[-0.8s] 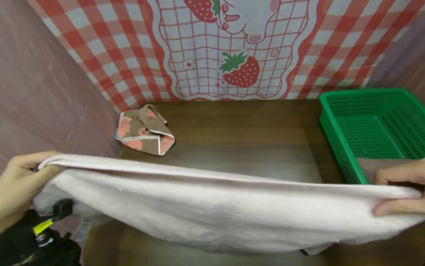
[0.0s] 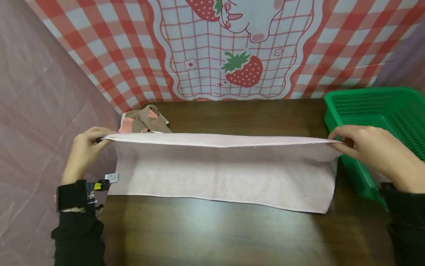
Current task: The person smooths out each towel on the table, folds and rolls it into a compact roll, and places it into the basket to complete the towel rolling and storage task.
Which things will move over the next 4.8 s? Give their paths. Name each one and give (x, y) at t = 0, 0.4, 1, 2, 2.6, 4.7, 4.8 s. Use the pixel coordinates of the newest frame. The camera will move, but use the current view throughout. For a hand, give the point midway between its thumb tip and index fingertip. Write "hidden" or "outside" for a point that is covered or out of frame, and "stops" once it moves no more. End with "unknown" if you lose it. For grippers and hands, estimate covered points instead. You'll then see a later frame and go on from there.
pale pink towel: (222, 168) (222, 179) (221, 179) (225, 177) (225, 176) (235, 173) (235, 175)
left hand: (120, 138) (125, 175) (155, 166) (226, 171) (232, 171) unknown
right hand: (333, 146) (319, 193) (307, 180) (330, 172) (311, 160) (220, 138) (217, 144)

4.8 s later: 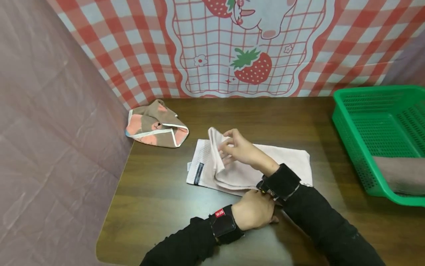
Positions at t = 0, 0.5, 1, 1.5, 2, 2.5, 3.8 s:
pale pink towel: (244, 171) (244, 170) (246, 167) (248, 166) (247, 165) (238, 165) (228, 158)
left hand: (277, 210) (277, 211) (291, 178) (294, 173) (290, 175) (274, 164) (256, 167)
right hand: (227, 140) (250, 147) (315, 168) (304, 162) (287, 156) (277, 158) (263, 154)

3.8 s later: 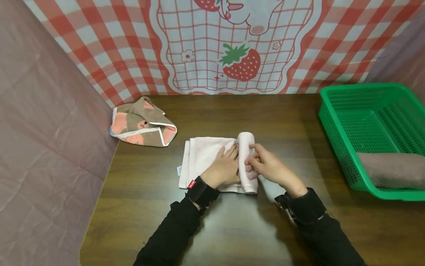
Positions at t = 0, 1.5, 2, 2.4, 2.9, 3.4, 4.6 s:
pale pink towel: (218, 157) (243, 161) (229, 159) (217, 160) (218, 161) (219, 162) (232, 164)
left hand: (246, 165) (250, 164) (235, 166) (220, 168) (224, 161) (220, 161) (231, 163)
right hand: (252, 152) (258, 158) (238, 158) (224, 161) (227, 156) (230, 159) (239, 167)

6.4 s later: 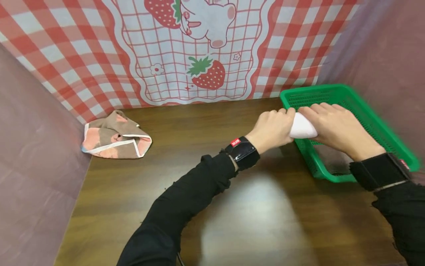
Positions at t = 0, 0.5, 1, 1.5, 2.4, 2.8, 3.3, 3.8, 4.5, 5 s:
pale pink towel: (302, 126) (344, 127) (333, 131) (330, 131) stops
brown and coral bear-print towel: (116, 137) (116, 137) (116, 137) (116, 137) (116, 137) (116, 137) (116, 137) (116, 137) (116, 137) (148, 144)
left hand: (294, 126) (333, 132) (324, 135) (329, 137) unknown
right hand: (306, 127) (343, 133) (342, 133) (339, 135) (249, 148) (241, 162) (228, 155) (204, 149) (183, 151) (171, 142)

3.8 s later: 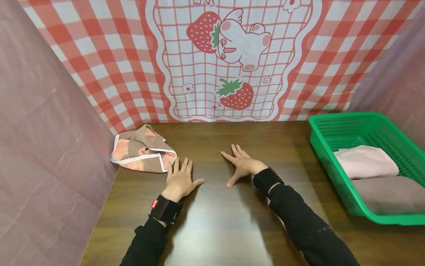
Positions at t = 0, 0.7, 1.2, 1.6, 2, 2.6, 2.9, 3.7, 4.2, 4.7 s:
brown and coral bear-print towel: (143, 151) (143, 151) (177, 159) (196, 151) (218, 156) (219, 153) (209, 166) (227, 181) (229, 174) (226, 165)
left hand: (202, 169) (201, 181) (225, 195) (220, 188) (213, 178) (212, 168) (209, 168) (192, 169) (168, 157) (154, 149)
right hand: (228, 167) (207, 167) (197, 158) (214, 160) (226, 170) (208, 171) (207, 170) (249, 176) (268, 169) (286, 151)

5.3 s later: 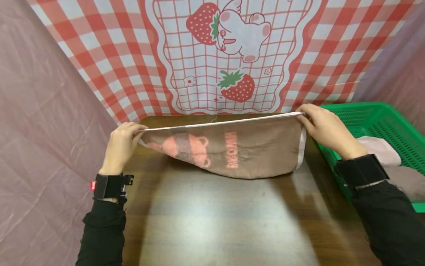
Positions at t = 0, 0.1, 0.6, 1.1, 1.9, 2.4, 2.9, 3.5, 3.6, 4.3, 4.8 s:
brown and coral bear-print towel: (224, 148) (225, 141) (226, 156) (227, 184) (228, 174) (229, 167) (233, 165) (237, 164) (237, 164) (229, 162) (218, 162)
left hand: (150, 129) (149, 122) (153, 165) (164, 171) (191, 176) (194, 165) (236, 162) (241, 161) unknown
right hand: (299, 119) (305, 112) (320, 160) (303, 168) (269, 170) (272, 162) (290, 158) (282, 160) (275, 154) (242, 134) (218, 137)

